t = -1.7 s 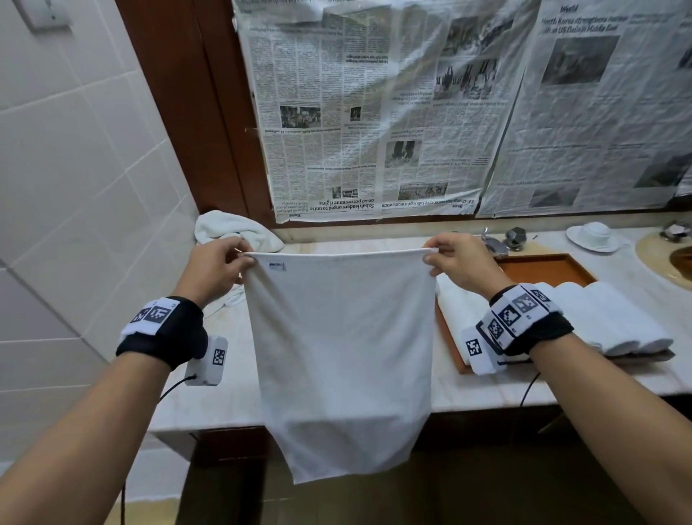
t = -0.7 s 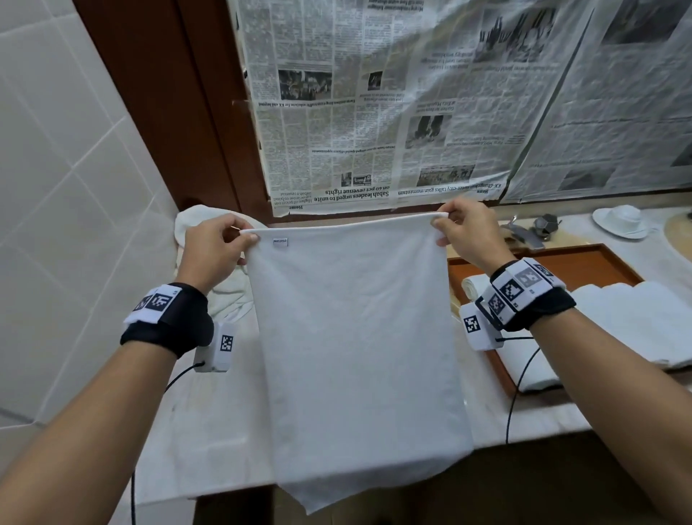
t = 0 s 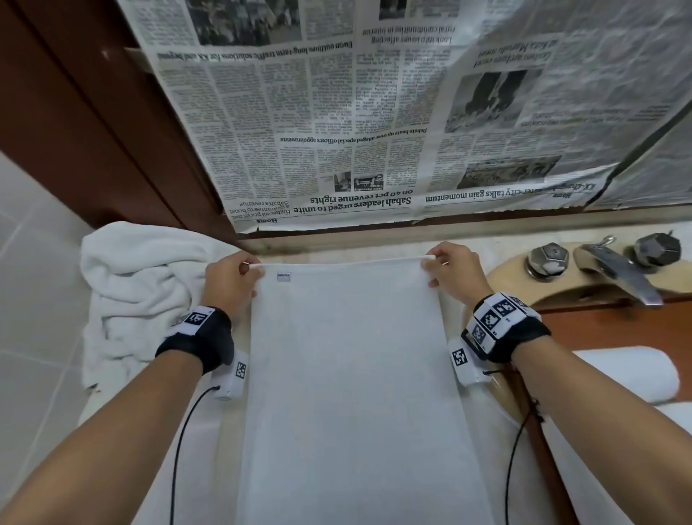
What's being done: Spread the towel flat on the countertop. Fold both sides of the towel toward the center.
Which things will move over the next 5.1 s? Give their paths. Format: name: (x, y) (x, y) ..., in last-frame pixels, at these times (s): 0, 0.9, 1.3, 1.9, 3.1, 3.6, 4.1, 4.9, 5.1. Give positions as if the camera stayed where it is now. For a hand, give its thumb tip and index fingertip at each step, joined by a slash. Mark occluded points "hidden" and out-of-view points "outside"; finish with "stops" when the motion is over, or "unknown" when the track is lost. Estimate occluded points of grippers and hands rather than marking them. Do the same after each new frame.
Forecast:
white hand towel with small label: (357, 406) (356, 423) (356, 423) (356, 423) (356, 423) (357, 416) (360, 415) (364, 419) (346, 405)
left hand: (259, 268)/(261, 270) (298, 299)/(290, 287) (308, 309)/(302, 285) (309, 384)/(299, 349) (431, 309)/(417, 304) (430, 297)/(424, 300) (429, 299)/(429, 297) (394, 290)/(389, 283) (330, 290)/(327, 283)
right hand: (426, 259)/(426, 260) (374, 296)/(377, 282) (370, 307)/(374, 279) (380, 368)/(384, 333) (458, 399)/(465, 396) (459, 391)/(459, 395) (463, 388)/(465, 395) (440, 385)/(445, 389) (375, 382)/(379, 388)

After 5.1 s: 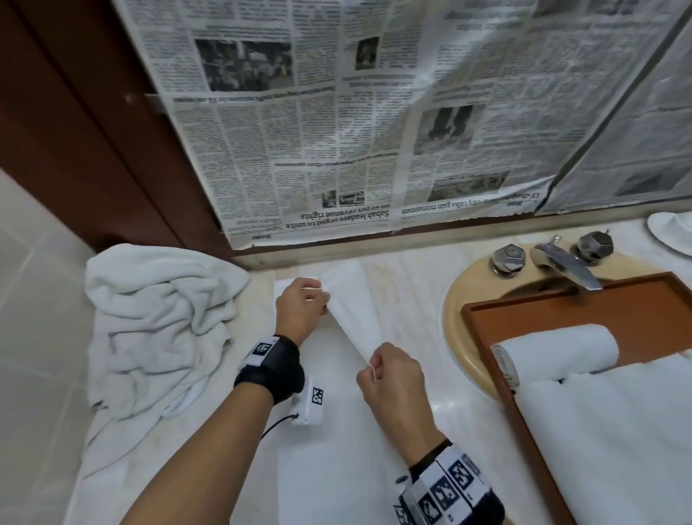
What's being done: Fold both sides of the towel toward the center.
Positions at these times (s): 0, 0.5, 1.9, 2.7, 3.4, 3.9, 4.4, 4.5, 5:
white hand towel with small label: (342, 406) (333, 392) (334, 396) (333, 422) (333, 441) (336, 449) (337, 441) (342, 434) (352, 416)
left hand: (323, 296)/(320, 289) (266, 329)/(266, 314) (283, 351)/(278, 346) (285, 413)/(282, 412) (279, 451)/(272, 449) (271, 466)/(272, 457) (294, 471)/(292, 445) (298, 457)/(296, 432) (313, 399)/(305, 375)
right hand: (370, 371)/(374, 375) (292, 397)/(297, 399) (301, 431)/(308, 431) (318, 491)/(321, 491) outside outside outside outside (366, 454)/(366, 453)

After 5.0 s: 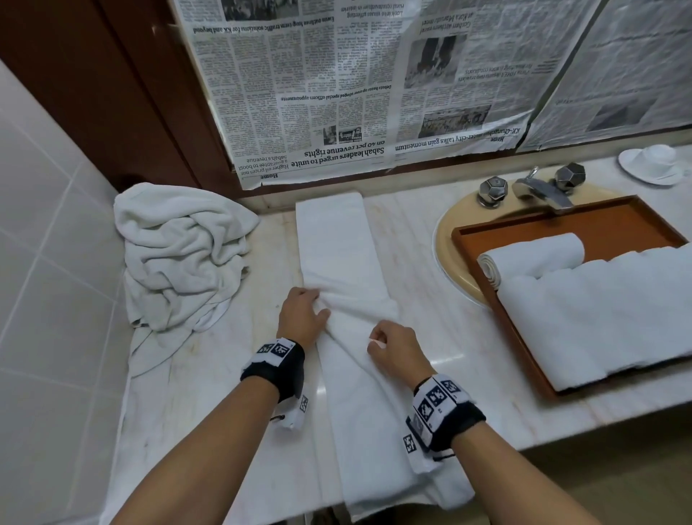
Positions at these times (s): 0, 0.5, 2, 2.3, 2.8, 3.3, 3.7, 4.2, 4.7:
white hand towel with small label: (359, 330) (364, 335) (362, 345) (364, 352) (365, 358) (355, 334) stops
left hand: (325, 309)/(317, 293) (329, 337)/(321, 313) (325, 384)/(317, 353) (325, 388)/(317, 358) (326, 384)/(318, 352) (340, 374)/(333, 338) (344, 317)/(336, 295) (349, 325)/(342, 300) (347, 356)/(335, 327)
right hand: (374, 346)/(374, 346) (351, 422)/(353, 420) (342, 512)/(339, 500) outside (350, 473)/(347, 456) (361, 361)/(358, 329) (352, 327)/(347, 302) (357, 333)/(355, 319) (379, 360)/(375, 341)

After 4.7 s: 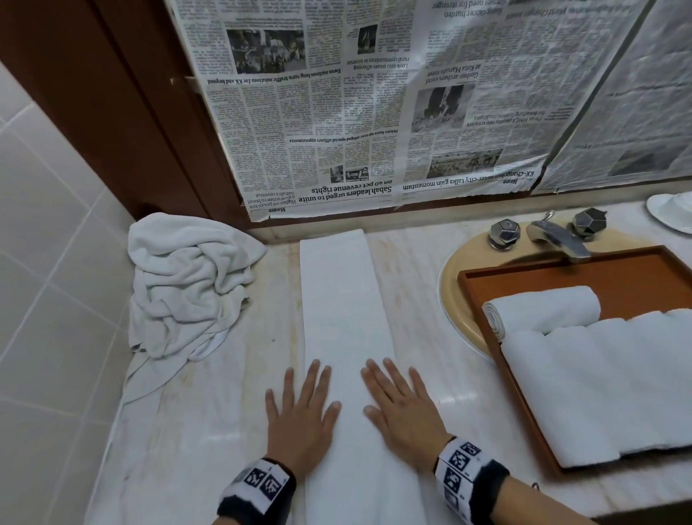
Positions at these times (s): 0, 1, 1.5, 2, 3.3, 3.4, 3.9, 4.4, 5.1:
white hand towel with small label: (350, 373) (348, 349) (348, 358) (357, 371) (358, 367) (358, 364) (358, 362) (361, 375) (353, 384)
left hand: (335, 402)/(328, 369) (332, 363)/(333, 338) (340, 397)/(329, 365) (347, 424)/(332, 388) (339, 418)/(322, 383) (340, 418)/(323, 383) (340, 420)/(322, 383) (367, 462)/(363, 421) outside/(353, 490)
right hand: (370, 409)/(370, 385) (355, 355)/(359, 327) (383, 392)/(383, 358) (410, 447)/(402, 405) (354, 439)/(346, 399) (359, 430)/(352, 390) (353, 408)/(345, 374) (412, 453)/(413, 411) outside/(393, 497)

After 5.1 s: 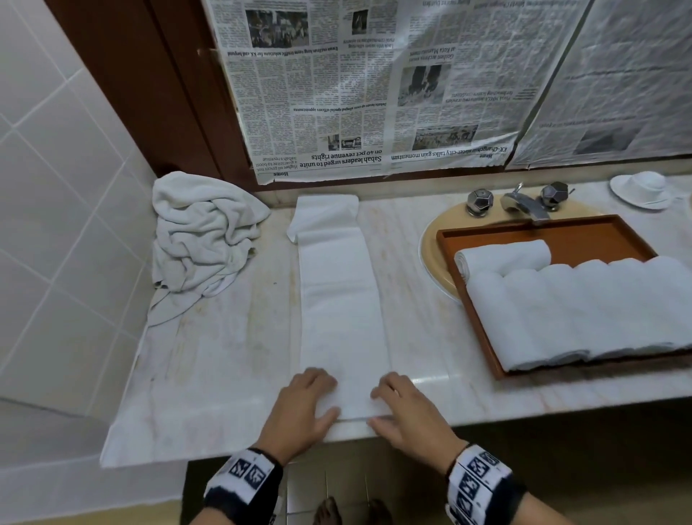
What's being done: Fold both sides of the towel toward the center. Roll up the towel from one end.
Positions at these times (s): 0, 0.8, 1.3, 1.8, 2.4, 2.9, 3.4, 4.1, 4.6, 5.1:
left hand: (339, 412)/(338, 388) (318, 395)/(322, 394) (338, 431)/(337, 413) (322, 381)/(327, 377) (347, 425)/(339, 412) (327, 397)/(324, 394) (343, 419)/(334, 406) (324, 382)/(319, 375) (331, 384)/(328, 367) (320, 374)/(320, 359)
right hand: (369, 418)/(369, 394) (382, 388)/(380, 382) (378, 430)/(377, 412) (377, 377)/(371, 368) (375, 403)/(378, 398) (376, 398)/(370, 393) (369, 407)/(371, 398) (373, 420)/(371, 398) (367, 374)/(365, 360) (362, 375)/(364, 360)

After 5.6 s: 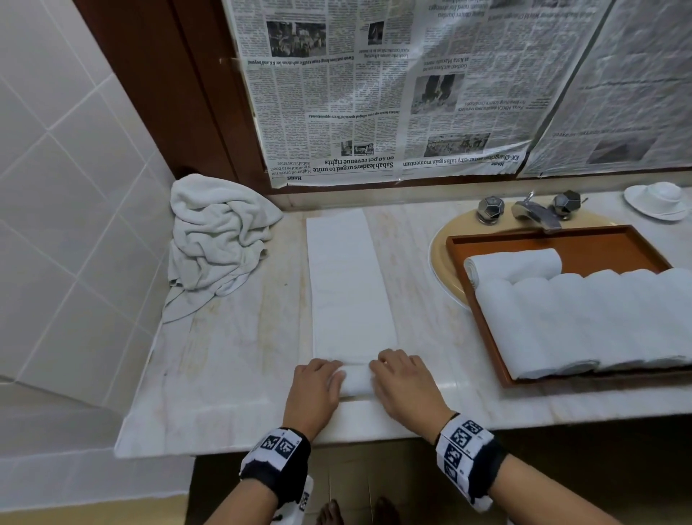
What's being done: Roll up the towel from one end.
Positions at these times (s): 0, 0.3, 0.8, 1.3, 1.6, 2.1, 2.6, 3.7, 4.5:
white hand towel with small label: (349, 310) (349, 306) (350, 313) (351, 319) (354, 324) (355, 324) (355, 334) (352, 339) (350, 345)
left hand: (341, 372)/(343, 368) (346, 373)/(345, 366) (349, 370)/(343, 368) (352, 396)/(343, 366) (355, 389)/(348, 373) (356, 382)/(346, 360) (356, 400)/(347, 369) (355, 389)/(348, 360) (356, 399)/(346, 358)
right hand: (381, 387)/(379, 381) (369, 374)/(368, 358) (378, 384)/(374, 369) (365, 385)/(371, 374) (370, 401)/(376, 381) (371, 378)/(374, 366) (366, 394)/(370, 377) (364, 392)/(365, 362) (365, 386)/(364, 362)

